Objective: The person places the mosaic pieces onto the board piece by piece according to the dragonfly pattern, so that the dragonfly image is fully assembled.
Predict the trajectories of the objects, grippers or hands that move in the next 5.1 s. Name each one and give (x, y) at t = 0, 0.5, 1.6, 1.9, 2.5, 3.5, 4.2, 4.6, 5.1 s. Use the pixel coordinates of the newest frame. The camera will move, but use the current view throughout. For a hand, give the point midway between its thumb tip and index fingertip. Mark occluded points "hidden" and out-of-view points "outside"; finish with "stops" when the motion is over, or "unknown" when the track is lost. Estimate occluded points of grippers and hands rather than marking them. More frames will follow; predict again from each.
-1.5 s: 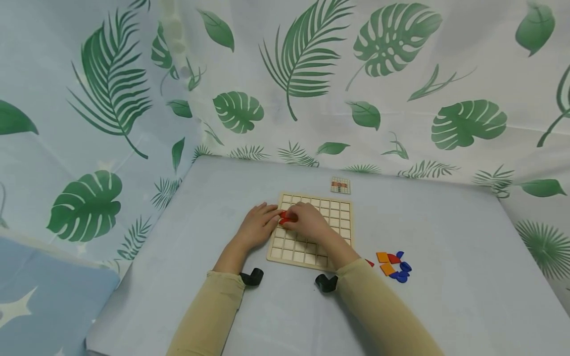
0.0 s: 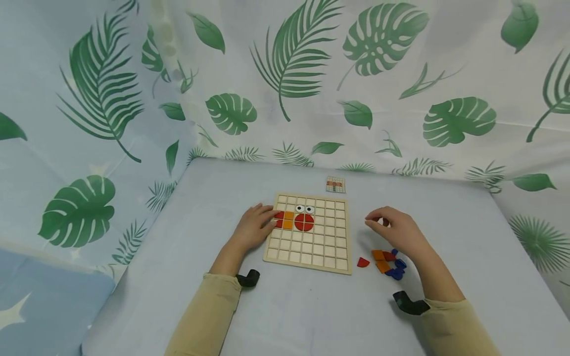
orange square piece: (378, 255) (378, 255) (378, 251) (378, 249) (379, 249) (352, 224) (323, 220) stops
right hand: (373, 222) (392, 244) (384, 251) (385, 250) (385, 249) (361, 226) (332, 219) stops

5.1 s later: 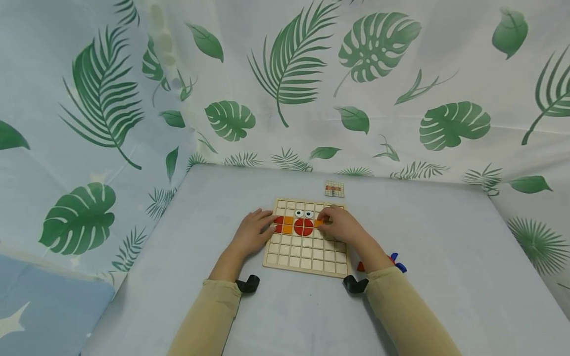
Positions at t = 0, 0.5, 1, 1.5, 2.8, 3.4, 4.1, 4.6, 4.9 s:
red quarter-circle piece: (388, 260) (388, 260) (388, 260) (388, 260) (386, 255) (381, 243) (345, 223) (331, 224) (329, 225)
right hand: (327, 223) (334, 221) (369, 234) (397, 253) (393, 256) (388, 246) (353, 225) (339, 224) (338, 225)

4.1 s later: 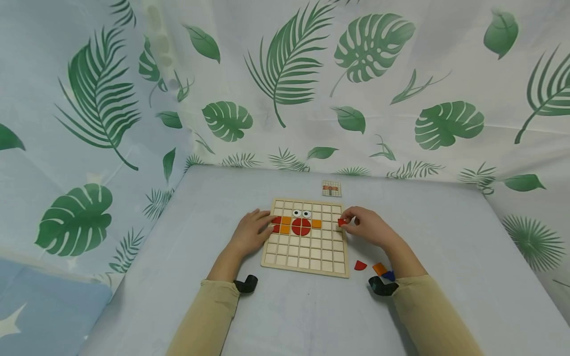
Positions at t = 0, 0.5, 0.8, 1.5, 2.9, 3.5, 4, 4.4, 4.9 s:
red quarter-circle piece: (342, 222) (328, 224) stops
orange square piece: (379, 269) (379, 269) (379, 269) (379, 269) (378, 268) (377, 264) (377, 262) stops
right hand: (350, 224) (336, 224) (335, 225) (343, 223) (387, 262) (386, 261) stops

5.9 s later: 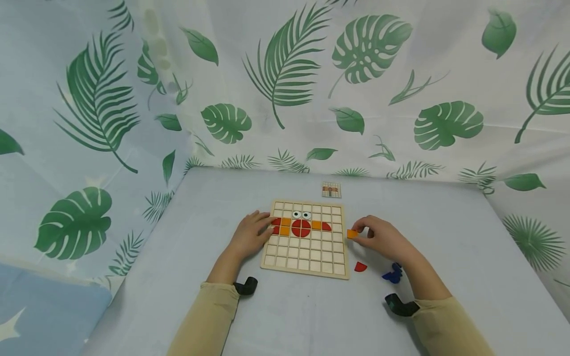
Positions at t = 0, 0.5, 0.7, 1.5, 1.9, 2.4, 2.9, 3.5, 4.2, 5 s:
orange square piece: (353, 234) (330, 230) (323, 230) (315, 233) stops
red quarter-circle piece: (360, 267) (360, 267) (360, 267) (360, 267) (360, 267) (360, 267) (360, 267) (360, 266) (358, 261) (359, 255)
right hand: (361, 236) (341, 231) (335, 231) (325, 233) (325, 233) (341, 234) (364, 252) (367, 265) (367, 261) (367, 256)

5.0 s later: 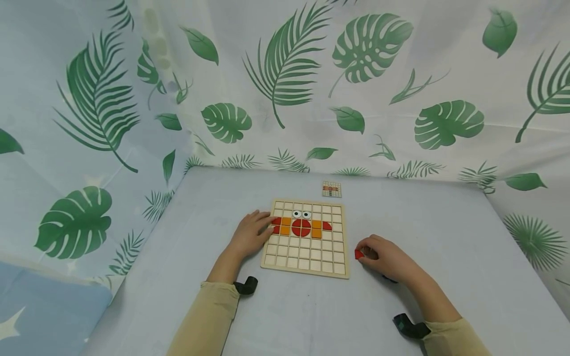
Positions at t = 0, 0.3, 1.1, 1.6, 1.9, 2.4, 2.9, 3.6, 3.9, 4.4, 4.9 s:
red quarter-circle piece: (359, 254) (358, 253) (336, 232) (328, 232) stops
right hand: (367, 255) (368, 254) (345, 235) (336, 234) (336, 233) (334, 229) (340, 229) (401, 240) (406, 247) (401, 245) (399, 246)

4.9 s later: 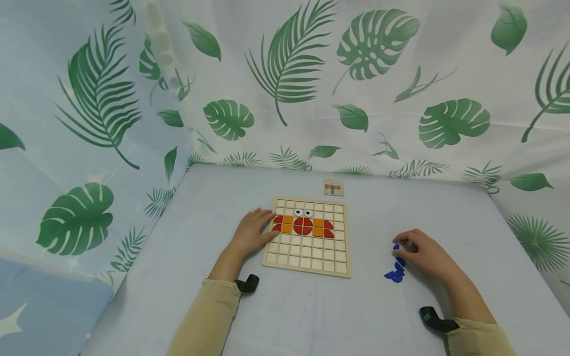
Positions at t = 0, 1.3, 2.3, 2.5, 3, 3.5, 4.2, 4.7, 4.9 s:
blue half-circle piece: (396, 247) (397, 244) (331, 227) (320, 227) (300, 235) (298, 239) stops
right hand: (402, 245) (403, 245) (340, 229) (328, 229) (308, 237) (306, 242) (308, 241) (321, 234) (341, 232)

